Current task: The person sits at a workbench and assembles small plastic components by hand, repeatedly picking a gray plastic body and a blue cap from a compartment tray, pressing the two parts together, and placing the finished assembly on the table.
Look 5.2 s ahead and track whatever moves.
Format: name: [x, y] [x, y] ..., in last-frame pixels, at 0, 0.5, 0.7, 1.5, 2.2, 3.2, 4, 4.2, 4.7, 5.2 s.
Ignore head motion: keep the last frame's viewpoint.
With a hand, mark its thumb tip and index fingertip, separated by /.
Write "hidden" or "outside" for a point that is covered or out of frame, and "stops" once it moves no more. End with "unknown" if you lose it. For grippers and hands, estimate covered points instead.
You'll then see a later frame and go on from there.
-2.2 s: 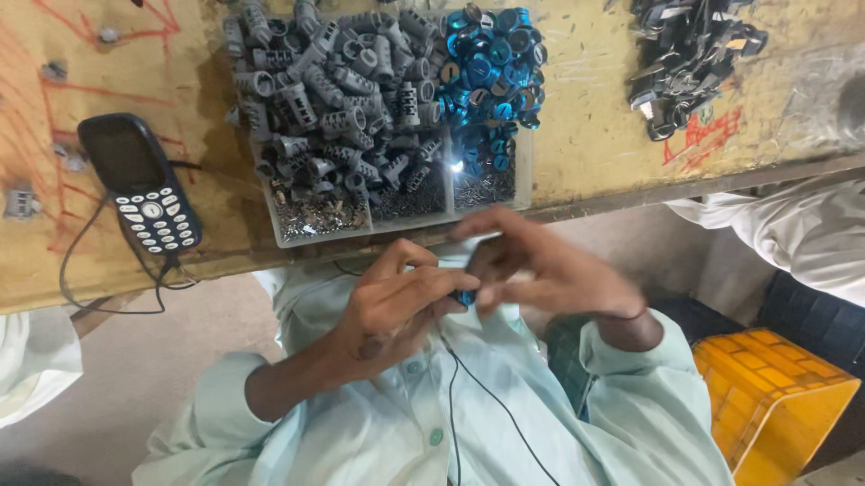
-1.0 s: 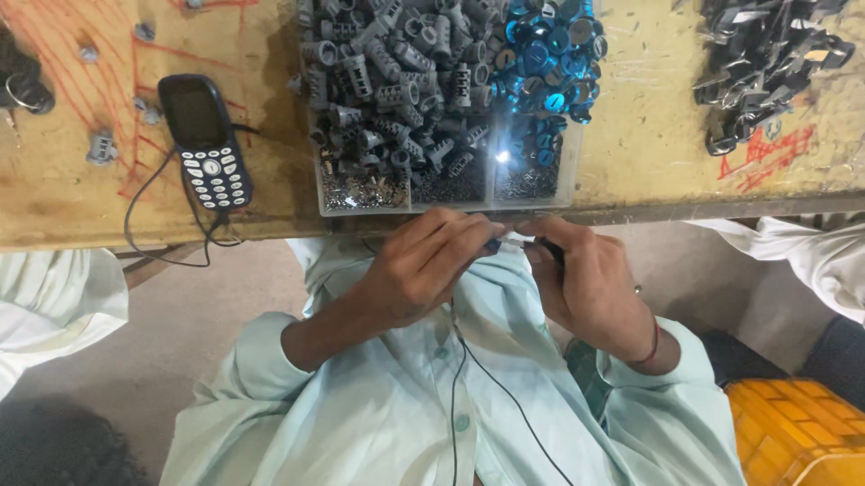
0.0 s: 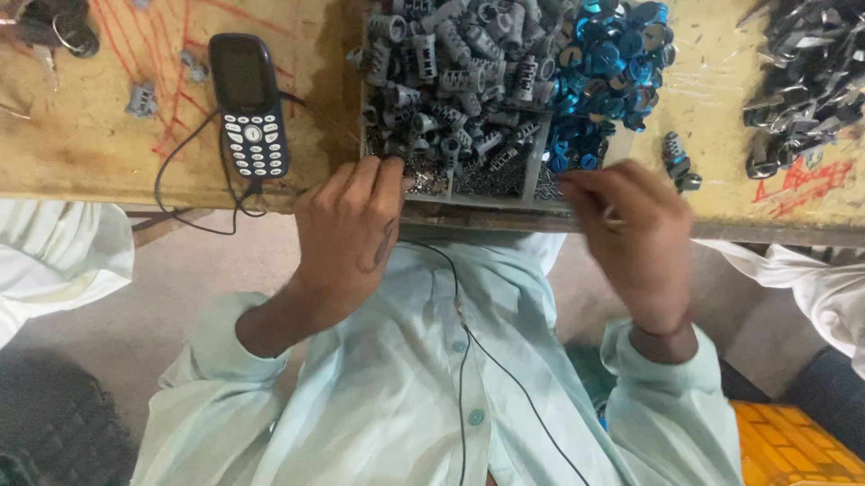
left hand: [401, 190]/[394, 180] [388, 206]/[391, 192] [401, 191]/[399, 181] [481, 214]/[473, 198] [525, 213]/[540, 193] [510, 226]/[512, 221] [523, 228]/[533, 221] [527, 236]/[531, 222] [509, 278]/[515, 269] [519, 260]/[522, 251]
right hand: [565, 189]/[568, 178] [522, 185]/[532, 177] [531, 188]/[537, 177] [554, 195]/[557, 188] [556, 208]/[542, 207] [591, 188]/[602, 179] [543, 237]/[555, 227] [550, 238]/[557, 230] [542, 226]/[549, 202] [550, 242]/[542, 215]

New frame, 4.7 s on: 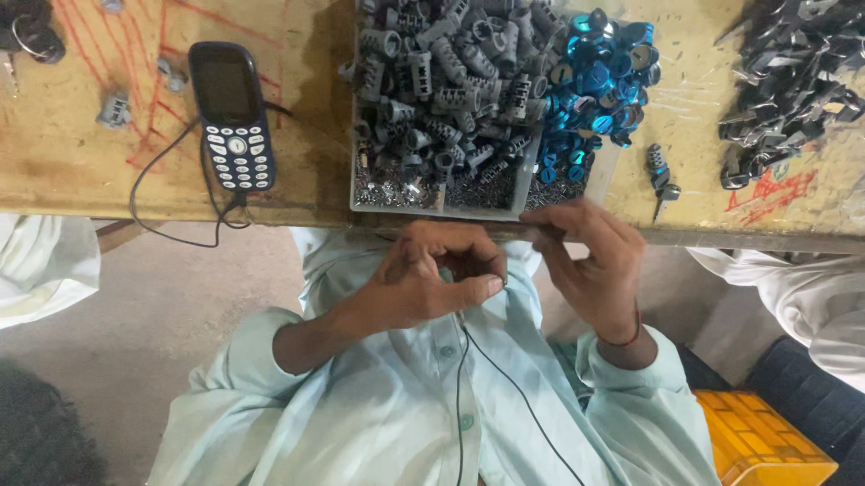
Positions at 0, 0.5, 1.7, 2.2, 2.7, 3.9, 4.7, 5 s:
gray lock cylinder with blue cap: [657, 163] [657, 163] [657, 163] [657, 163] [657, 163] [548, 218] hidden hidden
black-headed keys on ring: [668, 194] [668, 194] [668, 194] [668, 194] [668, 194] [541, 247] hidden hidden
blue metallic cap: hidden hidden hidden [597, 213] [523, 255] [521, 258] hidden hidden
left hand: [493, 290]/[497, 280] [503, 272]/[505, 262] [508, 279]/[511, 261] [493, 272]/[522, 254] [491, 276]/[499, 265] [504, 269]/[520, 235] [392, 210]/[397, 180] [379, 199]/[389, 185]
right hand: [523, 236]/[530, 213] [530, 251]/[522, 225] [719, 83]/[697, 86] [617, 209]/[605, 190] [536, 255]/[532, 235] [527, 270]/[572, 239] [504, 202]/[511, 191] [511, 196]/[512, 188]

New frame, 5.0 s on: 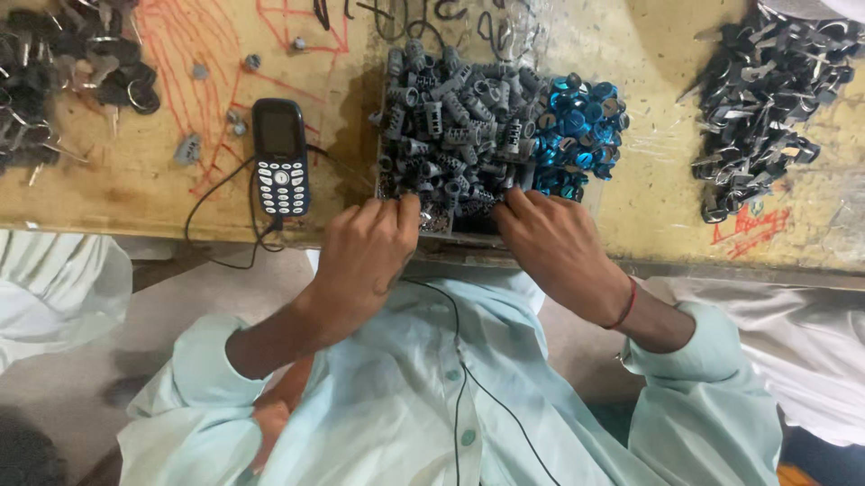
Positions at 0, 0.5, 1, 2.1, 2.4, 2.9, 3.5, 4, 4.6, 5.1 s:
left hand: [394, 232]/[403, 220] [418, 230]/[417, 212] [490, 257]/[497, 238] [496, 274]/[496, 267] [499, 283]/[500, 275] [506, 284]/[507, 273] [512, 267]/[513, 258] [506, 276]/[511, 268] [494, 291]/[500, 282] [492, 293]/[495, 287]
right hand: [512, 232]/[512, 224] [510, 223]/[510, 214] [522, 245]/[512, 250] [566, 242]/[573, 235] [560, 241]/[567, 233] [572, 234]/[576, 223] [556, 269]/[560, 262] [524, 274]/[540, 272] [515, 283]/[520, 279] [494, 209]/[496, 196]

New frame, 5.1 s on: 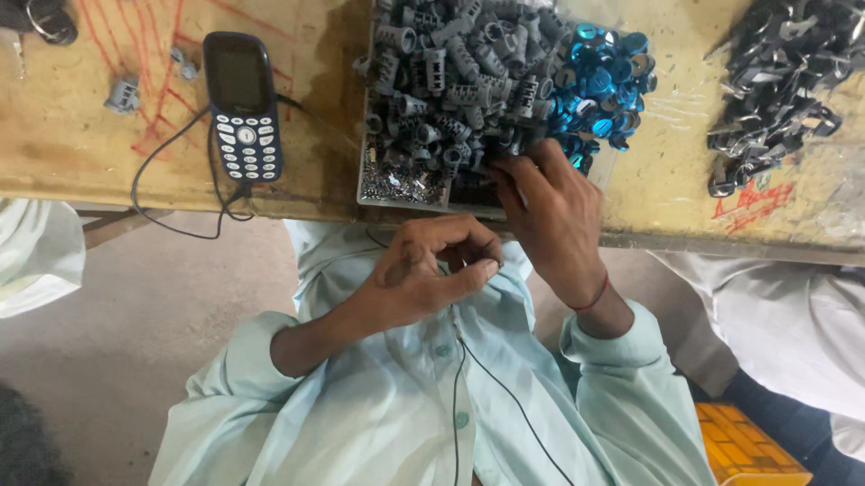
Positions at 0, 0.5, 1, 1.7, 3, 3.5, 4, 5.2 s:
gray plastic cylinder body: hidden [514, 234] [510, 250] [506, 242] [520, 257] [513, 275] [510, 275] [509, 291]
blue metallic cap: hidden hidden hidden hidden [526, 257] [524, 266] [521, 277] [519, 293]
left hand: [489, 267]/[492, 259] [495, 247]/[496, 241] [497, 259]/[486, 256] [504, 264]/[500, 238] [505, 275]/[500, 273] [515, 289]/[532, 258] [515, 283]/[529, 260] [506, 306]/[526, 285]
right hand: [493, 172]/[497, 158] [503, 247]/[527, 207] [525, 249]/[510, 230] [512, 254]/[514, 224] [537, 261]/[546, 249] [528, 273]/[523, 238] outside unknown

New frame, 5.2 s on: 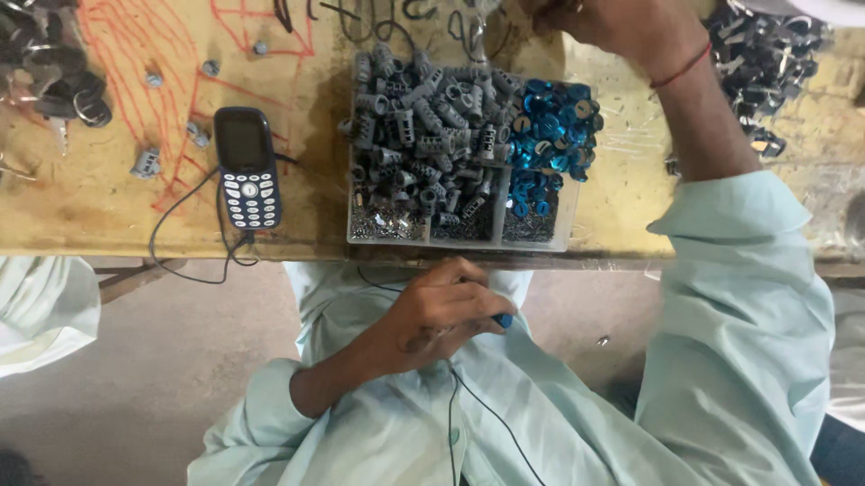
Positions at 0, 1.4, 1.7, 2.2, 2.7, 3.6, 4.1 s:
gray plastic cylinder body: [493, 319] [489, 290] [481, 268] [476, 268] [489, 275] [501, 286] [594, 192]
blue metallic cap: [503, 320] [500, 293] [491, 271] [485, 272] [498, 276] [510, 287] [603, 197]
black-headed keys on ring: hidden hidden hidden hidden [549, 272] [521, 282] [617, 188]
left hand: [493, 333]/[508, 311] [495, 306]/[504, 278] [483, 276]/[496, 254] [482, 280]/[495, 257] [483, 285]/[501, 258] [504, 301]/[513, 267] [378, 246]/[375, 225]

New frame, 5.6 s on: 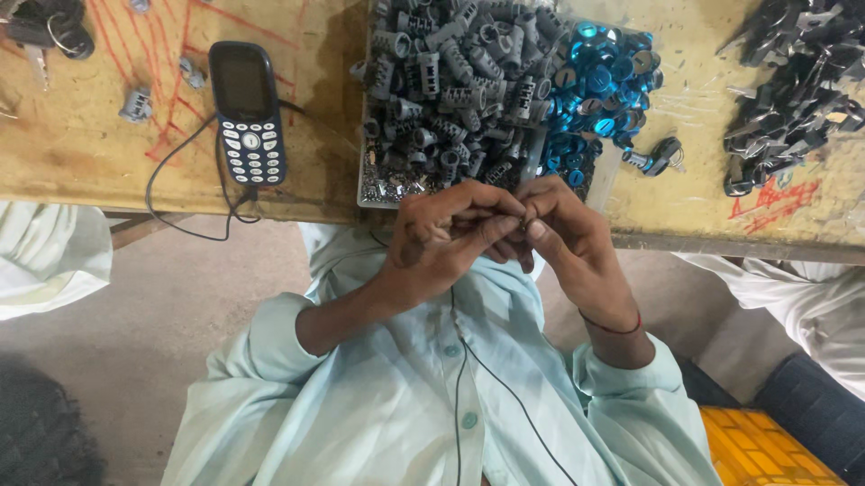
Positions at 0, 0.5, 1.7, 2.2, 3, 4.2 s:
left hand: [508, 221]/[516, 209] [510, 228]/[520, 219] [498, 243]/[505, 233] [506, 227]/[516, 219] [502, 240]/[510, 228] [505, 260]/[513, 249]
right hand: [531, 225]/[522, 225] [527, 226]/[516, 222] [568, 207]/[579, 199] [521, 233]/[536, 230] [521, 241]/[542, 233] [531, 190]/[537, 177]

